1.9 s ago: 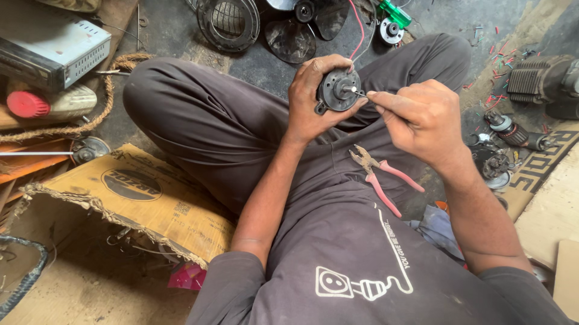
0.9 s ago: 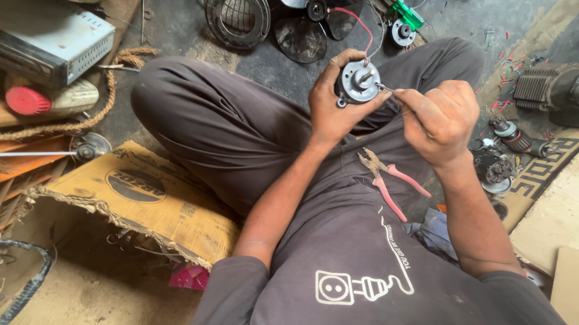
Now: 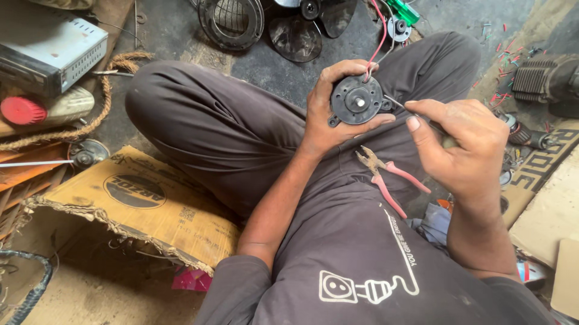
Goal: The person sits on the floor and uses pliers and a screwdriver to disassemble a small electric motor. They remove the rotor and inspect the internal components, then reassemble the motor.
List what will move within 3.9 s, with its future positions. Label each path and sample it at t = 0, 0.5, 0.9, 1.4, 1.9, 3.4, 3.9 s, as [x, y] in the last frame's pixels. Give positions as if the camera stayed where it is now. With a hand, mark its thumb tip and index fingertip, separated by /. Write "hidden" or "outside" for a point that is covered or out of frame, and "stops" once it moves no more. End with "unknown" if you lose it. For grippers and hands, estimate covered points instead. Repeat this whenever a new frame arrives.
small black electric motor with wires: [356, 100] [355, 105] [360, 109] [366, 111] [370, 114] [370, 110] [367, 105]
thin pick tool with round wooden handle: [412, 111] [418, 113] [415, 120] [404, 117] [410, 118] [409, 114] [398, 111]
left hand: [391, 120]/[359, 70] [389, 139]/[362, 74] [395, 138]/[370, 82] [397, 130]/[375, 81] [393, 120]/[382, 87] [380, 108]/[376, 76] [385, 112]/[359, 57]
right hand: [417, 118]/[419, 106] [421, 121]/[423, 111] [416, 125]/[420, 117] [408, 126]/[407, 114] [410, 121]/[410, 110] [402, 112]/[399, 105] [393, 112]/[389, 95]

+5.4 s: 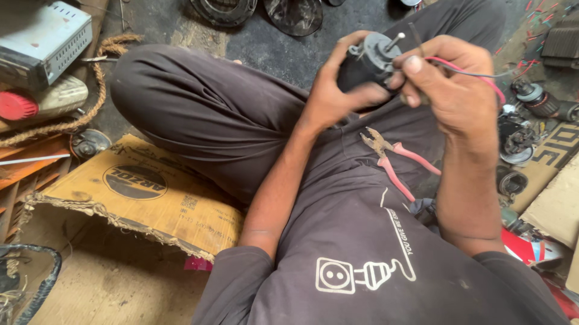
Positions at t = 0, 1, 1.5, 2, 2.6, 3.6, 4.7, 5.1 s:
small black electric motor with wires: [369, 65] [367, 83] [371, 77] [381, 89] [388, 114] [389, 115] [343, 63] [344, 70]
thin pick tool with round wooden handle: [419, 47] [519, 43] [426, 144] [414, 112] [441, 121] [446, 108] [377, 89] [382, 93]
left hand: [378, 88]/[368, 40] [388, 105]/[365, 49] [378, 95]/[367, 50] [383, 106]/[385, 60] [392, 141]/[400, 91] [390, 144]/[404, 95] [357, 78]/[326, 48] [360, 76]/[323, 57]
right hand: [407, 60]/[400, 63] [486, 89]/[493, 70] [447, 154]/[443, 140] [416, 115]/[410, 105] [421, 127]/[441, 113] [429, 119]/[454, 106] [369, 85]/[363, 73] [373, 86]/[369, 76]

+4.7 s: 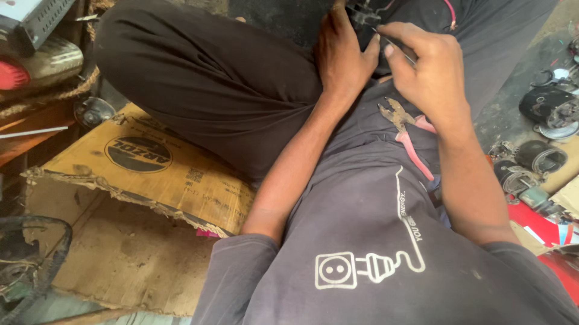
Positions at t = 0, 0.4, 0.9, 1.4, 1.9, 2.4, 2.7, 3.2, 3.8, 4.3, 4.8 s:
small black electric motor with wires: [364, 18] [364, 27] [381, 36] [380, 35] [384, 42] [380, 39] [379, 39] [378, 37] [377, 19] [374, 18] [372, 20]
thin pick tool with round wooden handle: [401, 51] [417, 49] [437, 67] [435, 63] [434, 59] [422, 65] [415, 66] [411, 64] [429, 60] [408, 72] [415, 63]
left hand: [379, 37]/outside [382, 34]/[340, 10] [395, 43]/[360, 10] [399, 38]/[364, 16] [400, 55]/[371, 21] [395, 41]/[364, 14] [395, 39]/[362, 15] [395, 35]/[359, 14] [409, 24]/[355, 2] [404, 22]/outside [401, 24]/outside
right hand: [392, 46]/[385, 31] [397, 47]/[393, 35] [412, 61]/[409, 51] [411, 58]/[408, 50] [414, 62]/[406, 56] [410, 62]/[402, 54] [407, 62]/[401, 57] [404, 58]/[399, 54] [418, 54]/[423, 41] [406, 62]/[404, 49] [403, 54]/[400, 39]

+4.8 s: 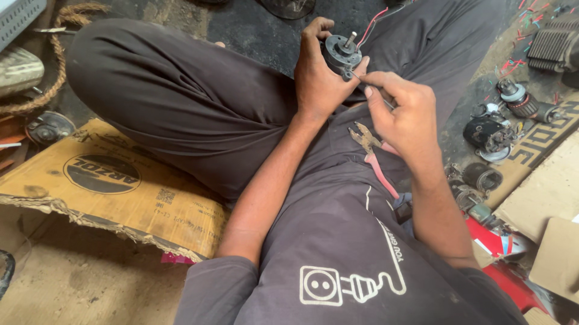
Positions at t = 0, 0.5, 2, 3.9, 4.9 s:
small black electric motor with wires: [341, 55] [344, 64] [363, 79] [380, 86] [398, 146]
thin pick tool with round wooden handle: [383, 98] [385, 94] [397, 110] outside outside
left hand: [366, 61]/[327, 23] [364, 74]/[335, 31] [371, 92]/[363, 57] [416, 135]/[383, 15] [423, 183]/[409, 104]
right hand: [370, 88]/[366, 75] [369, 88]/[366, 76] [381, 101]/[377, 89] unknown

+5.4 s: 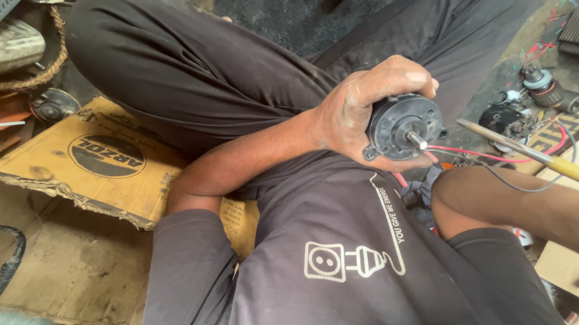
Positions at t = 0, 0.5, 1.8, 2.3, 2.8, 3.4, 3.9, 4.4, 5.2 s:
small black electric motor with wires: [404, 126] [401, 125] [395, 81] [351, 13] outside [380, 9] [384, 17] [386, 24] [396, 38]
pink-handled pliers: [407, 172] [407, 172] [407, 172] [407, 172] [407, 172] [409, 150] [480, 230] hidden [481, 247]
screwdriver with green handle and yellow shaft: hidden [556, 147] [566, 79] outside [300, 89] stops
left hand: [428, 163]/[420, 78] [425, 147]/[426, 85] [419, 102]/[406, 45] outside outside [406, 29]/outside [415, 35]/outside [412, 41]/outside [420, 56]/outside

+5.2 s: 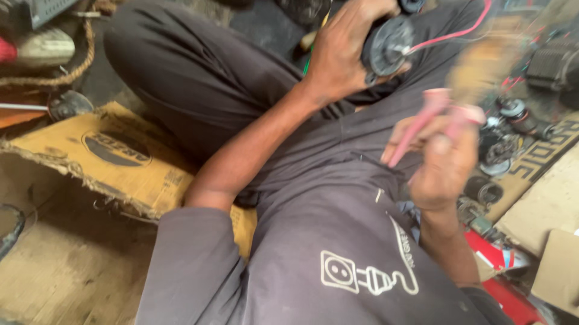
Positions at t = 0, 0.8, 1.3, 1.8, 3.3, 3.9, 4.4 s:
small black electric motor with wires: [387, 47] [384, 43] [390, 46] [381, 27] [348, 23] [344, 27] [340, 26]
pink-handled pliers: [461, 95] [417, 90] [401, 91] [449, 92] [349, 102] [350, 99] [345, 94]
left hand: [408, 64]/[392, 6] [405, 64]/[391, 7] [403, 66]/[388, 9] [402, 45]/[376, 2] outside outside outside
right hand: [436, 133]/[422, 118] [420, 129]/[414, 118] [412, 123]/[401, 107] [419, 135]/[421, 118] [376, 172]/[338, 137] [375, 166]/[336, 127] [369, 155]/[336, 124]

